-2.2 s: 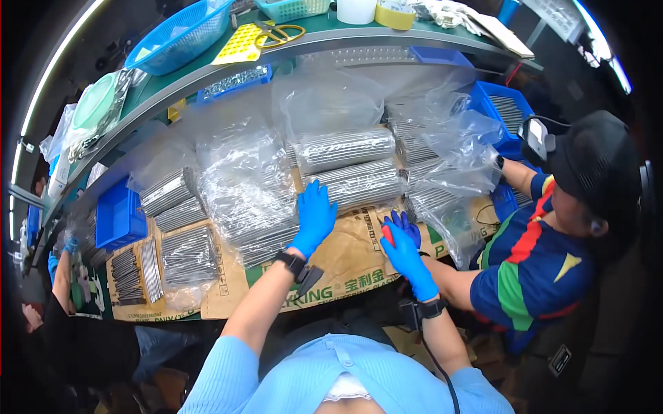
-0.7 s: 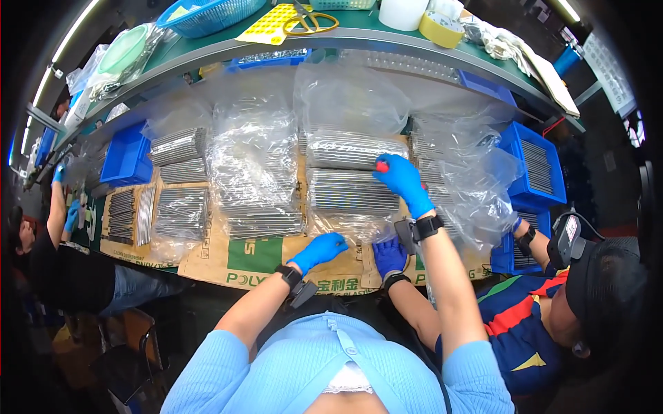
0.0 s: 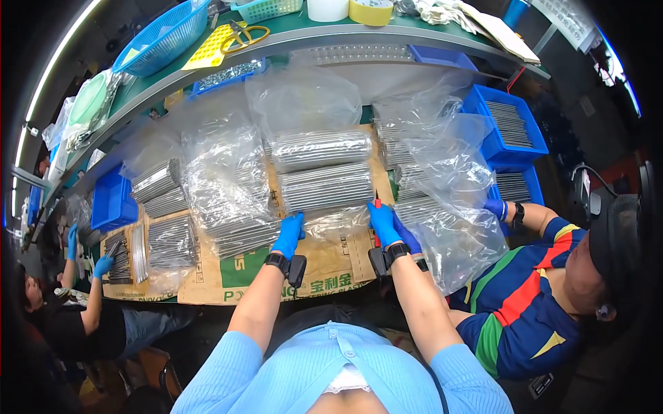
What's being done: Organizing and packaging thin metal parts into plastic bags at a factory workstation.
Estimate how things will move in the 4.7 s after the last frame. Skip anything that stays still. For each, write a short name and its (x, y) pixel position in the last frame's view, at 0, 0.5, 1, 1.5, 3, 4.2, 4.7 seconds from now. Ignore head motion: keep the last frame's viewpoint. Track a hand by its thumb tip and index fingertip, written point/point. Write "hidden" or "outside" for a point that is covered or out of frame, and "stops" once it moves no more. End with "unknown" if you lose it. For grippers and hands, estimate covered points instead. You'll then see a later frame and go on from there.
red utility knife: (377, 205) (371, 263) (387, 250) (358, 252) (346, 189) (333, 212) (327, 194)
bagged bundle of metal rods: (326, 188) (318, 244) (317, 257) (315, 247) (327, 244) stops
left hand: (295, 217)/(295, 225) (288, 262)/(292, 273) (267, 248)/(273, 260) (287, 251)/(283, 253) (295, 227)/(293, 222) (316, 214)/(309, 212) (317, 209)/(310, 213)
right hand: (359, 209)/(361, 209) (359, 252)/(359, 258) (372, 227)/(375, 233) (350, 256)/(359, 254) (341, 188)/(345, 185) (332, 217)/(334, 211) (328, 194)/(330, 192)

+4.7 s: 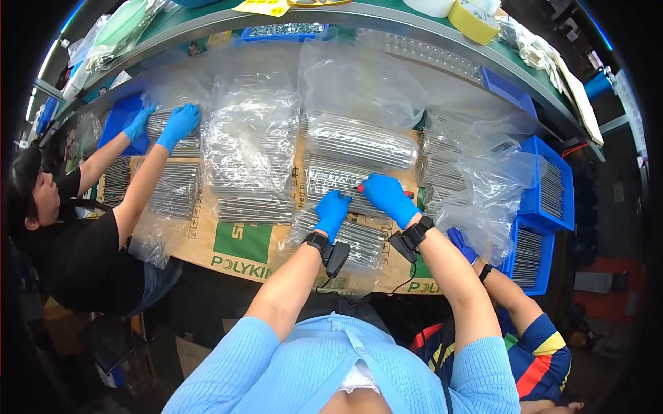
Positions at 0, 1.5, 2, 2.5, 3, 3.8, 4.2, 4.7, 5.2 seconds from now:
red utility knife: (368, 189) (380, 249) (375, 249) (398, 244) (415, 156) (416, 143) (412, 178) (404, 183) (381, 181)
bagged bundle of metal rods: (350, 186) (361, 205) stops
bagged bundle of metal rods: (362, 141) (362, 141) (362, 141) (362, 141) (362, 141) (362, 145) (359, 165) (358, 180) (351, 177)
left hand: (351, 200)/(342, 201) (311, 236)/(304, 234) (316, 253)/(314, 228) (314, 213)/(316, 213) (302, 276)/(305, 265) (324, 124)/(309, 127) (314, 163)/(308, 169) (329, 159)/(322, 150) (341, 162)/(331, 161)
right hand: (369, 191)/(371, 189) (377, 248)/(374, 244) (374, 251)/(371, 247) (388, 245)/(385, 241) (418, 162)/(419, 165) (402, 139)/(409, 147) (399, 175)/(405, 179) (400, 180)/(401, 174) (377, 178)/(377, 175)

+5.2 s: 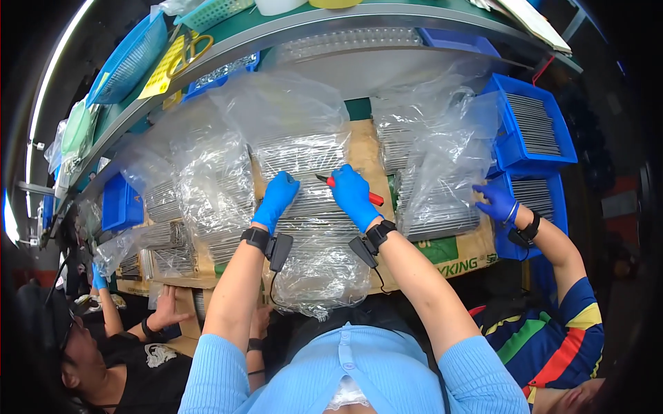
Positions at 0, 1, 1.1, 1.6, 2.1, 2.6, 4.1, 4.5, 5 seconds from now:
red utility knife: (342, 186) (345, 189) (338, 178) (346, 224) (345, 237) (338, 217) (354, 227) (335, 267) (332, 322)
bagged bundle of metal rods: (314, 191) (330, 193) (326, 190) (321, 204) (330, 209) (327, 202) (311, 197) (311, 199) (310, 181)
left hand: (299, 181)/(291, 183) (315, 185)/(308, 189) (310, 183)/(307, 186) (312, 226)/(312, 223) (327, 228)/(321, 227) (328, 231)/(329, 228) (216, 233)/(234, 243) (213, 239)/(229, 236) (297, 297)/(290, 291)
right hand: (336, 185)/(337, 182) (343, 190)/(349, 186) (339, 185)/(345, 181) (347, 225)/(348, 222) (347, 240)/(349, 235) (337, 223)/(338, 213) (332, 226)/(334, 222) (315, 260)/(315, 247) (318, 316)/(313, 308)

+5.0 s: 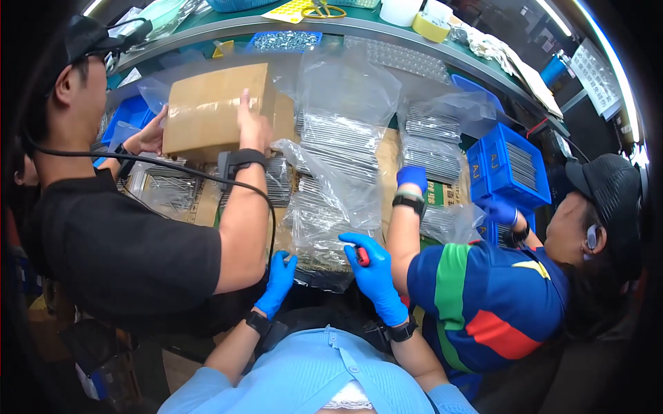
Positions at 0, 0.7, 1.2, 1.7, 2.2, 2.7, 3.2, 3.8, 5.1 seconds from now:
red utility knife: (362, 255) (344, 266) (329, 256) (291, 224) (290, 211) (296, 139) (294, 175) (275, 220) (237, 239)
bagged bundle of metal rods: hidden hidden (234, 138) (234, 138) (241, 135) (240, 136) (233, 153) (222, 208) (231, 212)
left hand: (296, 256)/(288, 251) (300, 225)/(285, 218) (286, 254)/(281, 244) (272, 226)/(272, 225) (224, 134)/(212, 134) (211, 128)/(214, 137) (206, 172)/(206, 173) (217, 218)/(201, 203) (214, 206)/(220, 209)
right hand: (349, 248)/(347, 237) (327, 264)/(323, 252) (318, 256)/(316, 248) (284, 227)/(284, 215) (281, 210)/(283, 202) (284, 130)/(289, 135) (284, 170)/(286, 173) (266, 218)/(269, 212) (233, 245)/(242, 240)

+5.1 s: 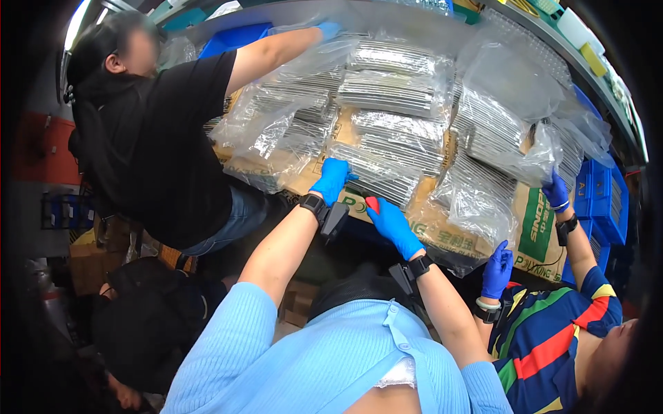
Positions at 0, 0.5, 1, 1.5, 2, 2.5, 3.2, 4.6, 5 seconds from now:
red utility knife: (373, 204) (364, 193) (377, 211) (376, 201) (370, 192) (415, 179) (374, 207) (372, 205) (408, 184)
left hand: (347, 162)/(353, 166) (347, 154)/(353, 158) (368, 177)/(360, 172) (378, 177)/(372, 173) (383, 170)/(377, 167) (379, 133)/(376, 128) (348, 165)/(348, 160) (346, 162)/(342, 171) (342, 108)/(348, 110)
right hand: (368, 210)/(376, 205) (359, 197)/(367, 193) (376, 217)/(383, 213) (375, 209)/(381, 204) (368, 199)/(376, 197) (405, 176)/(412, 175) (370, 199)/(366, 202) (369, 207)/(371, 212) (396, 183)/(402, 177)

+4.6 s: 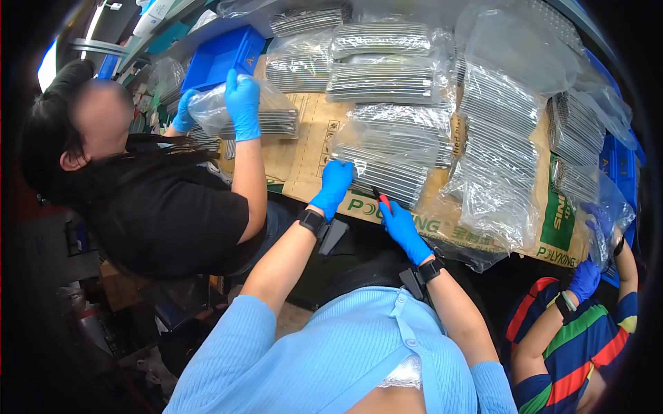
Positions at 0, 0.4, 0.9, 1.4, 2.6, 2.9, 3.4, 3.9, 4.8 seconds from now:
red utility knife: (384, 203) (418, 181) (428, 160) (457, 108) (466, 180) (439, 109) (402, 75) (390, 66) (398, 55)
bagged bundle of metal rods: (381, 172) (377, 170) (374, 171) (381, 172) (389, 161) (385, 165) stops
left hand: (352, 160)/(350, 169) (336, 106)/(344, 107) (344, 128)/(346, 127) (316, 83)/(325, 85) (384, 185)/(378, 174) (349, 88)/(347, 82) (363, 70)/(367, 67) (367, 68)/(368, 68) (349, 54)/(352, 51)
right hand: (381, 206)/(384, 209) (405, 181)/(411, 173) (420, 147)/(419, 151) (437, 95)/(432, 103) (450, 178)/(448, 175) (438, 118)/(439, 98) (412, 81)/(411, 73) (401, 68)/(401, 64) (407, 60)/(403, 54)

